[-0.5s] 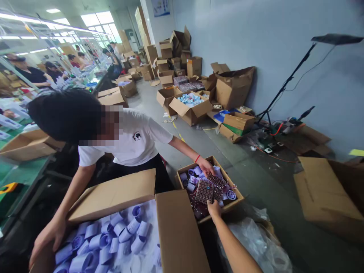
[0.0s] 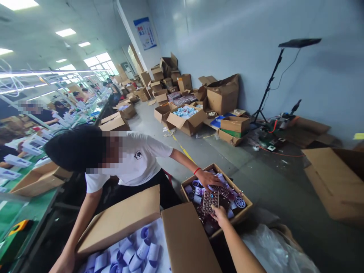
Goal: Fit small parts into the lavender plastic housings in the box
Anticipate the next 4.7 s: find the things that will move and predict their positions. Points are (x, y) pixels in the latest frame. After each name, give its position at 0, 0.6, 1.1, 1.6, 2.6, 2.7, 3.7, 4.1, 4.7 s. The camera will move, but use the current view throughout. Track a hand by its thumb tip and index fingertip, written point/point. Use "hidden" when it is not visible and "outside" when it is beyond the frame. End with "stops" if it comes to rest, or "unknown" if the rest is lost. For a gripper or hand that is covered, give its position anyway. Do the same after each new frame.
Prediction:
brown circuit board panel with wires: (210, 201) (217, 210) (217, 217) (219, 220) (220, 219) (220, 219) (212, 208) (227, 198) (233, 212)
right hand: (211, 202)/(212, 204) (224, 216)/(225, 216) (224, 215)/(224, 214) (219, 203)/(219, 208) (220, 206)/(221, 208) (221, 207)/(222, 209) (217, 210)/(216, 208) (232, 201)/(233, 201) (239, 222)/(239, 218)

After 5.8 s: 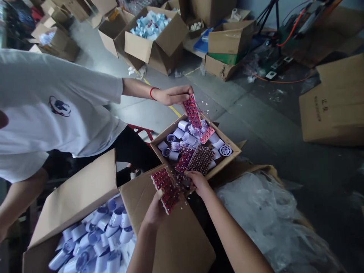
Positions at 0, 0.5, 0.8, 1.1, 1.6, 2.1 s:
red circuit board panel with wires: (165, 189) (175, 184) (177, 182) (175, 176) (176, 173) (145, 189)
left hand: (163, 190)/(172, 181) (178, 182)/(176, 173) (180, 179)/(177, 172) (181, 174)/(175, 165) (185, 182)/(172, 164) (143, 198)/(150, 180)
right hand: (183, 172)/(188, 177) (188, 170)/(191, 171) (189, 171)/(194, 171) (192, 172)/(195, 172) (189, 173)/(193, 174) (192, 167)/(193, 170)

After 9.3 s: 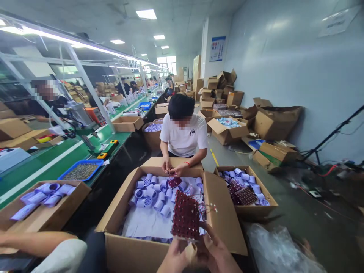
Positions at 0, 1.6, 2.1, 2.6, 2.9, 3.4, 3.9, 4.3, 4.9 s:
red circuit board panel with wires: (187, 216) hidden hidden (197, 238) (208, 242) (201, 243) stops

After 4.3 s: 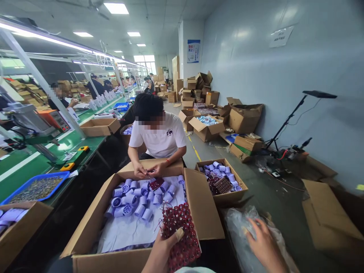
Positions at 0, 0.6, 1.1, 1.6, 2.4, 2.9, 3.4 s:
red circuit board panel with wires: (181, 235) (180, 238) (178, 239) (178, 242) (176, 235) (170, 234) (177, 236)
left hand: (184, 228)/(180, 216) (182, 233)/(182, 223) (180, 237)/(180, 224) (182, 242)/(182, 230) (180, 237)/(182, 227) (172, 228)/(170, 222) (179, 230)/(180, 226)
right hand: (245, 228)/(243, 222) (189, 228)/(196, 243) (189, 233)/(195, 247) (190, 236)/(195, 248) (191, 236)/(191, 245) (203, 225)/(200, 232) (231, 230)/(227, 230)

